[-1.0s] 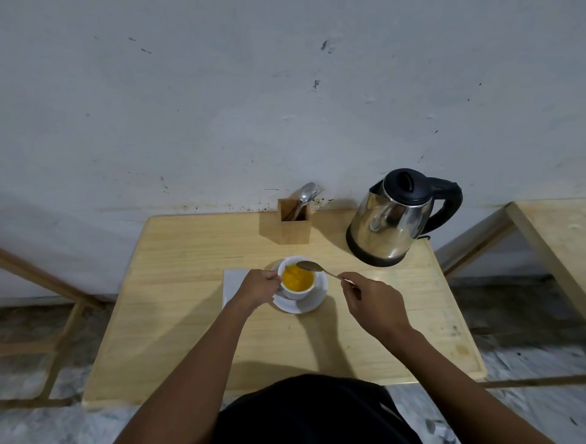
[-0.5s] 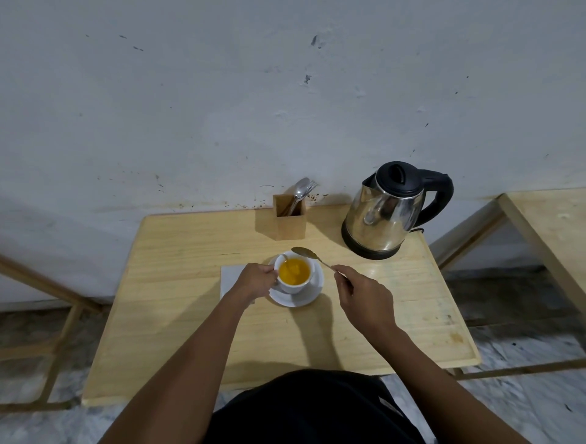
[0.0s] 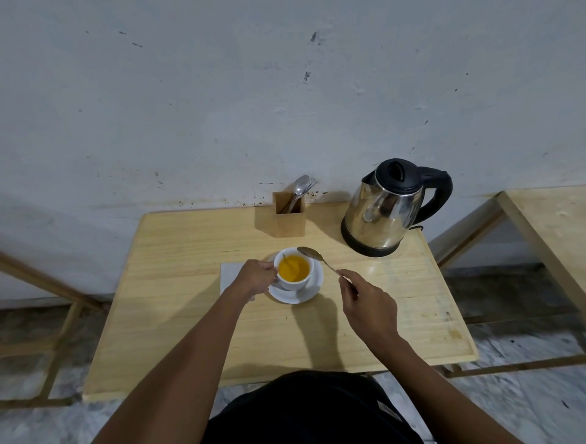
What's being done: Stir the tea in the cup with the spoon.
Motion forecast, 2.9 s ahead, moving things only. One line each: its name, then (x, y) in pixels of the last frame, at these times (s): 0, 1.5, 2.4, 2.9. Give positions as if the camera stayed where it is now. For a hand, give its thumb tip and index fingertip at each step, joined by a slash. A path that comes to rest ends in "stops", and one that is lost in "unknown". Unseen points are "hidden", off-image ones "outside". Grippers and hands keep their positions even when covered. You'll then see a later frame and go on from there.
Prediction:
metal spoon: (327, 265) (338, 280) stops
left hand: (277, 268)/(280, 269) (276, 268)/(278, 267) (277, 268)/(280, 269) (279, 261)/(275, 258)
right hand: (345, 281)/(339, 272) (345, 290)/(343, 295) (339, 283)/(339, 281) (338, 270)/(339, 265)

